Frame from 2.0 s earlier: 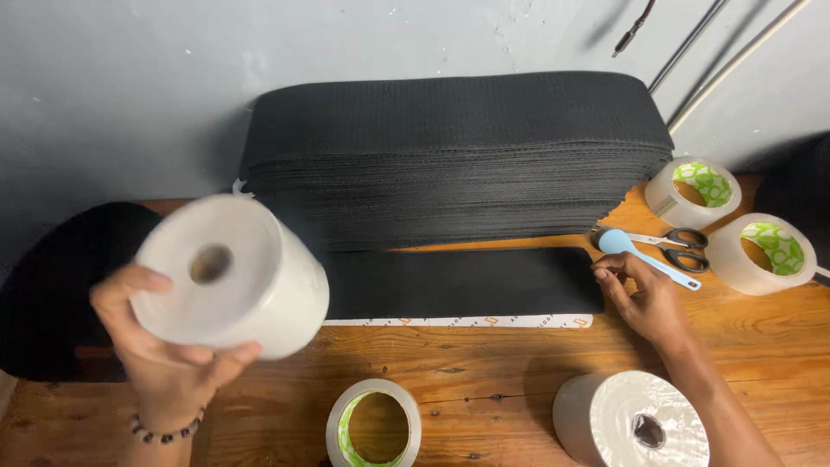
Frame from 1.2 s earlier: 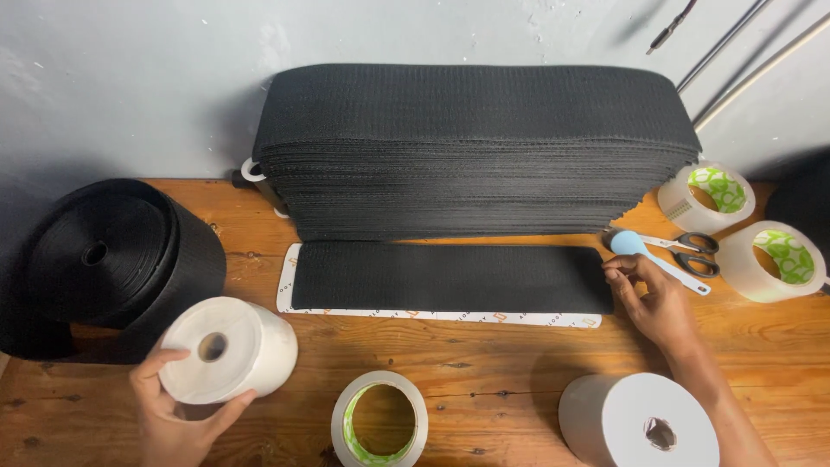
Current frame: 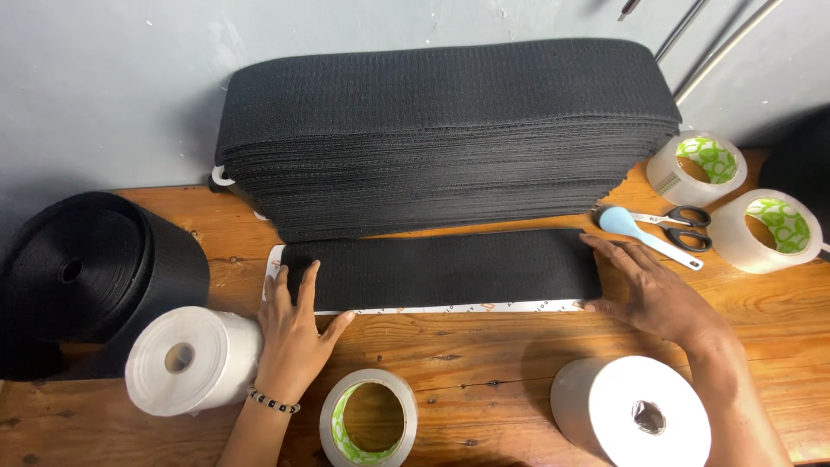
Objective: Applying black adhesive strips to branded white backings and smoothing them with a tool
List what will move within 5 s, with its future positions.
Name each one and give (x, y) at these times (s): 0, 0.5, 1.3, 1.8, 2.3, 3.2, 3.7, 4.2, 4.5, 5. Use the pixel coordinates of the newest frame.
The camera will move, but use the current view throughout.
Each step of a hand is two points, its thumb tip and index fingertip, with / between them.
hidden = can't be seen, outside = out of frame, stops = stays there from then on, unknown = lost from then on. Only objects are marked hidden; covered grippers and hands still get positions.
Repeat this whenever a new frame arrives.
larger white film roll: (630, 413) (630, 413) (630, 413) (630, 413) (630, 413) (630, 413) (630, 413) (630, 413) (630, 413) (615, 381)
clear tape roll with green core: (368, 419) (368, 419) (368, 419) (368, 419) (368, 419) (368, 419) (368, 419) (368, 419) (377, 383) (378, 380)
black adhesive strip: (441, 271) (448, 265) (516, 265) (477, 99) (461, 85) (453, 79) (449, 91) stops
left hand: (349, 314)/(314, 264) (326, 308)/(325, 268) (273, 302)/(274, 270) (241, 116)/(264, 132) (281, 144)/(292, 127) (273, 138)/(281, 103) (277, 268)/(277, 203) (367, 397)/(401, 380) (371, 350)/(398, 330) (370, 347)/(396, 325)
right hand: (589, 307)/(585, 238) (586, 300)/(577, 245) (761, 234)/(741, 221) (714, 119)/(694, 101) (681, 124)/(663, 91) (672, 127)/(669, 84) (719, 139)/(718, 87) (633, 404)/(586, 361) (685, 427)/(664, 367) (630, 431)/(614, 366)

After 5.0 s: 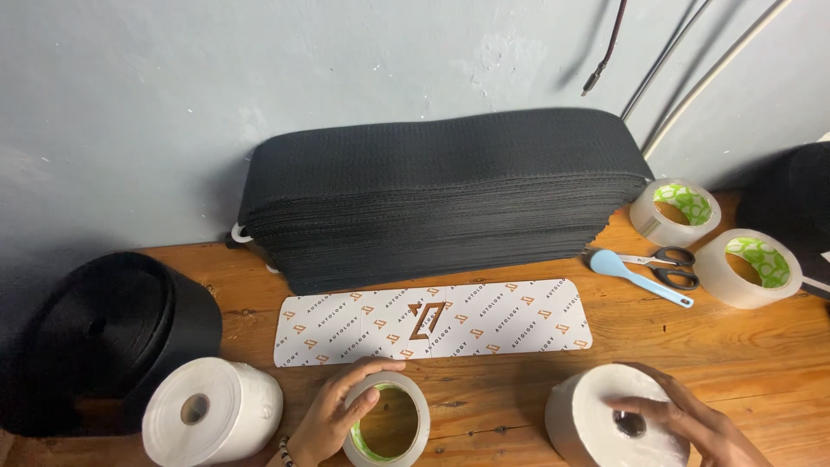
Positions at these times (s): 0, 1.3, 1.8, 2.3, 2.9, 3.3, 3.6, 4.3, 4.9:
smaller white film roll: (211, 411) (211, 411) (211, 411) (211, 411) (211, 411) (211, 411) (211, 411) (207, 415) (153, 310)
larger white film roll: (617, 418) (593, 105) stops
clear tape roll with green core: (385, 420) (382, 412) (380, 418) (397, 396) (439, 131) (442, 142) stops
left hand: (377, 389)/(402, 368) (380, 385)/(401, 374) outside/(397, 386) (394, 456)/(400, 364) (466, 170)/(417, 98) (466, 191)/(399, 103) (352, 325)/(307, 232) (267, 415)/(178, 415) (216, 361)/(36, 352)
right hand: outside/(617, 404) (581, 111)/(629, 67) (481, 340)/(471, 294) (480, 331)/(473, 301) (477, 343)/(460, 307) stops

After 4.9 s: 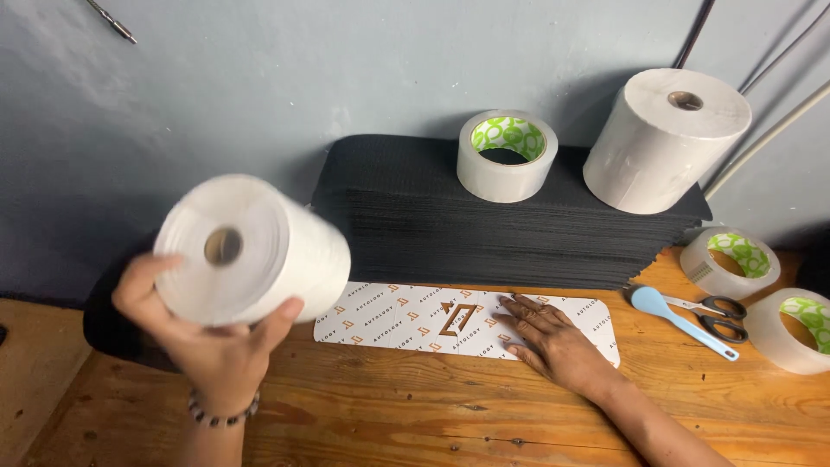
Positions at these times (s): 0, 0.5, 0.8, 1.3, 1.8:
smaller white film roll: (253, 253) (379, 131) stops
left hand: (293, 304)/(173, 264) (414, 139)/(345, 83) (402, 168)/(305, 103) (260, 300)/(217, 256) (267, 325)/(250, 295)

